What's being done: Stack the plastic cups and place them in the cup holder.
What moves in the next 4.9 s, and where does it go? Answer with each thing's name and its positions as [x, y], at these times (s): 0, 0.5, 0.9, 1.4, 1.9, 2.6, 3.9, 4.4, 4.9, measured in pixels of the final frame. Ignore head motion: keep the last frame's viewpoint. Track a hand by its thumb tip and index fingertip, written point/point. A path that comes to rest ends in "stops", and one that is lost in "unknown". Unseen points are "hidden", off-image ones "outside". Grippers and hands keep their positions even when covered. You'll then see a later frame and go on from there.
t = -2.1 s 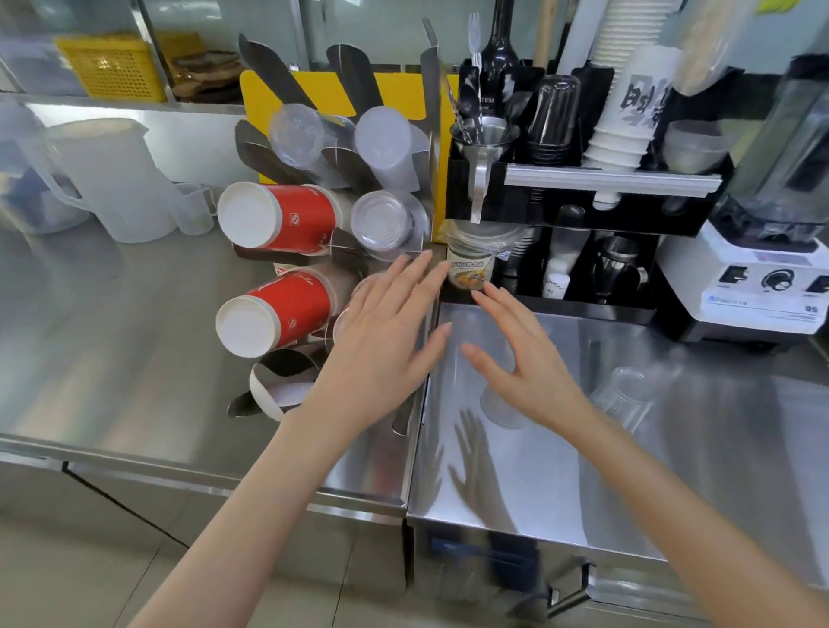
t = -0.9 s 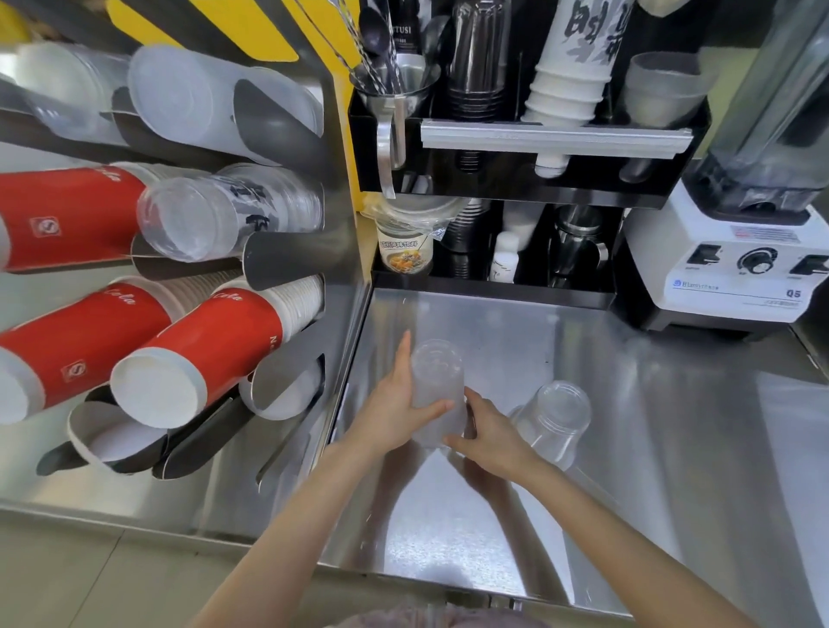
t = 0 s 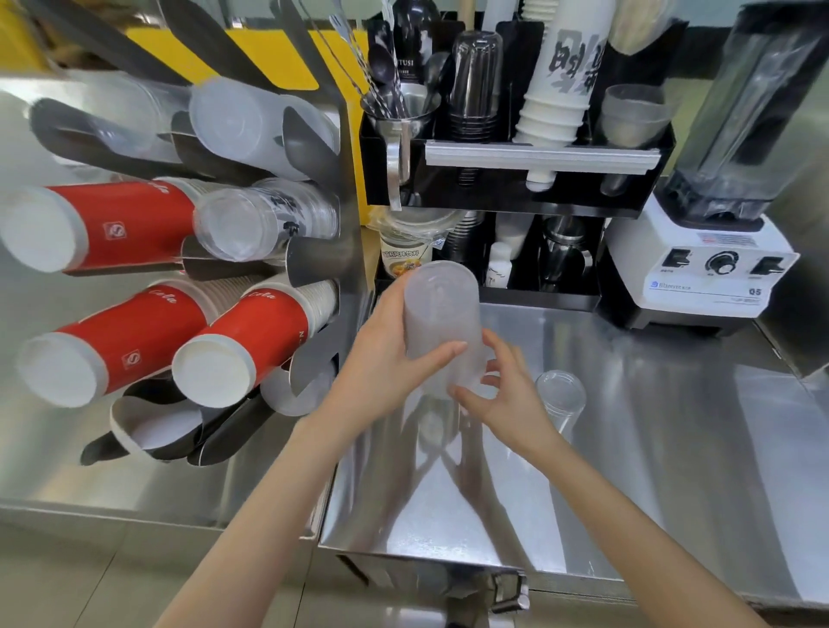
tall frosted plastic cup: [443, 324] [394, 271] [296, 220] [181, 84] [198, 64] [199, 50] [240, 114] stops
left hand: [469, 343]/[436, 259] [376, 337]/[323, 202] [194, 301]/[111, 115] [63, 129]/outside [140, 81]/outside [154, 46]/outside [271, 132]/outside [430, 238]/[402, 129] [516, 345]/[493, 264]
right hand: [447, 386]/[467, 325] [378, 366]/[407, 280] [286, 327]/[300, 220] [211, 182]/[213, 47] [240, 138]/[232, 24] [245, 140]/[236, 36] [306, 172]/[305, 65] [465, 262]/[488, 173] [564, 365]/[596, 281]

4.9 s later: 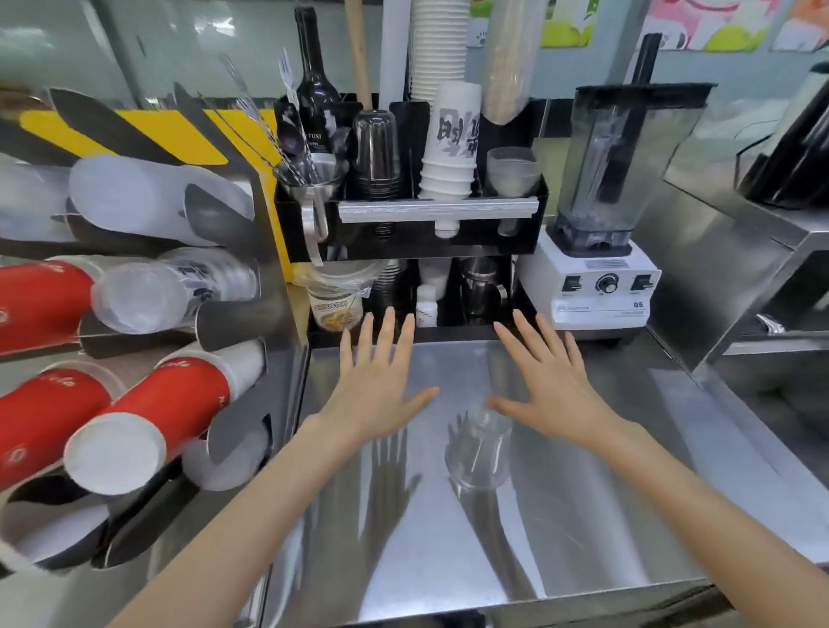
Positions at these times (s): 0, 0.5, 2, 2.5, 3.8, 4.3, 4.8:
clear plastic cup: [481, 448] [481, 448] [437, 425] [392, 381] [72, 256] [77, 290] [96, 298]
left hand: [437, 379]/[406, 307] [483, 460]/[446, 389] [446, 458]/[419, 414] [398, 418]/[370, 365] [118, 319]/[55, 236] [115, 336]/[72, 259] [135, 338]/[78, 264]
right hand: [483, 391]/[498, 312] [493, 454]/[504, 383] [439, 446]/[443, 389] [388, 414]/[398, 344] [83, 316]/[86, 196] [85, 341]/[77, 233] [90, 344]/[86, 243]

